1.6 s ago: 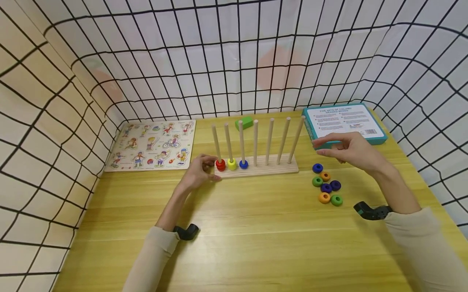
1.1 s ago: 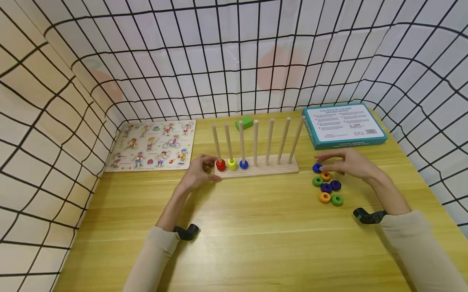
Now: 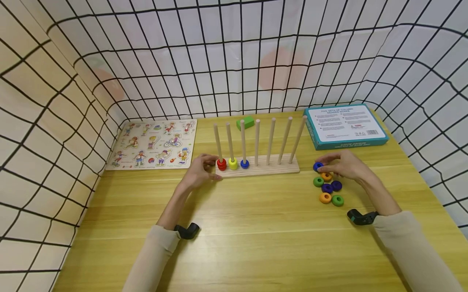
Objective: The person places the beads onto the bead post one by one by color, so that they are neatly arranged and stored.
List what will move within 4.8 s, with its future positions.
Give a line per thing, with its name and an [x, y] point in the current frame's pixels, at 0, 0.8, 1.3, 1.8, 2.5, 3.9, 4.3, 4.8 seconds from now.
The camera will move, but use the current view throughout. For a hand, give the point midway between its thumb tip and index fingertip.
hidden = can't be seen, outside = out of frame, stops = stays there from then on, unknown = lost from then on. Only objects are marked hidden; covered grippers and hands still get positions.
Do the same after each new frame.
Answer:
blue bead: [318, 166] [318, 145] [306, 111] [250, 114] [242, 122] [245, 161] stops
right hand: [319, 166] [322, 145] [311, 110] [255, 113] [243, 122] [317, 125] [326, 148] [330, 168]

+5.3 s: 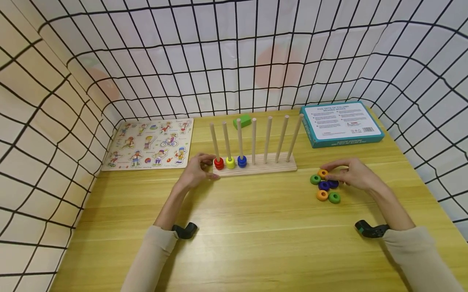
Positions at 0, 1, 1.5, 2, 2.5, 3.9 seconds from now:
orange bead: [322, 174] [321, 165] [323, 135] [281, 113] [256, 116] [254, 163]
right hand: [326, 171] [324, 163] [327, 134] [286, 113] [258, 116] [310, 152]

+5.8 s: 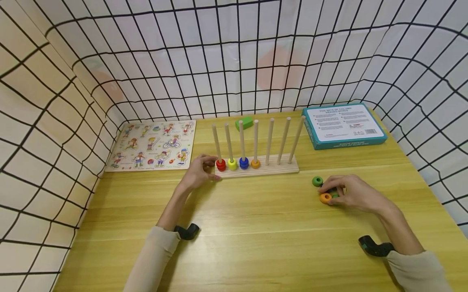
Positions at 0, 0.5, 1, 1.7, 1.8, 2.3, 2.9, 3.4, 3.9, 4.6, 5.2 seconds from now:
orange bead: [325, 198] [322, 192] [308, 171] [265, 122] [260, 118] [255, 119] [255, 160] stops
right hand: [324, 198] [322, 191] [311, 170] [270, 122] [265, 119] [258, 120] [258, 121] [305, 124] [329, 162] [340, 185] [338, 184]

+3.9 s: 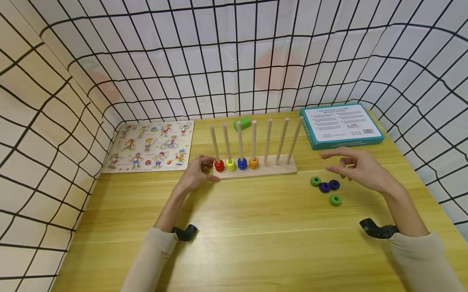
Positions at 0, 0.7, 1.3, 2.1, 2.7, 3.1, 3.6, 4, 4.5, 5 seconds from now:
purple bead: [334, 185] [334, 185] [334, 184] [325, 133] [275, 113] [271, 119] [268, 130] [265, 163] stops
right hand: [327, 162] [338, 185] [336, 184] [332, 134] [280, 115] [274, 120] [274, 123] [289, 122] [318, 147] [331, 178]

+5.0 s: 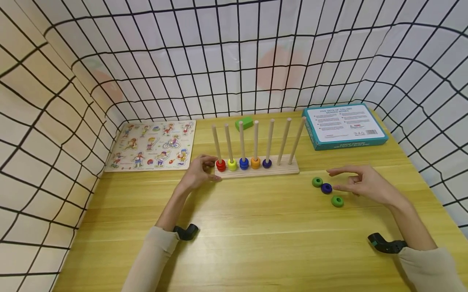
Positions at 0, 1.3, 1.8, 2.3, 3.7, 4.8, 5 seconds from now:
purple bead: [326, 188] [330, 182] [326, 146] [295, 115] [267, 160] stops
right hand: [333, 179] [332, 181] [330, 146] [298, 117] [286, 118] [324, 174] [321, 179]

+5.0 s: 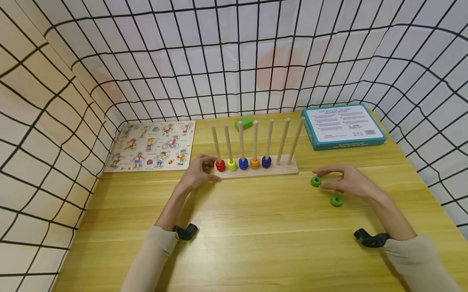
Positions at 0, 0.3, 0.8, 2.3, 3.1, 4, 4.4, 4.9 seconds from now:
green bead: [316, 181] [316, 181] [316, 181] [289, 118] [288, 122] [278, 163] stops
right hand: [320, 179] [317, 181] [317, 182] [292, 118] [292, 119] [300, 118] [328, 149] [340, 195]

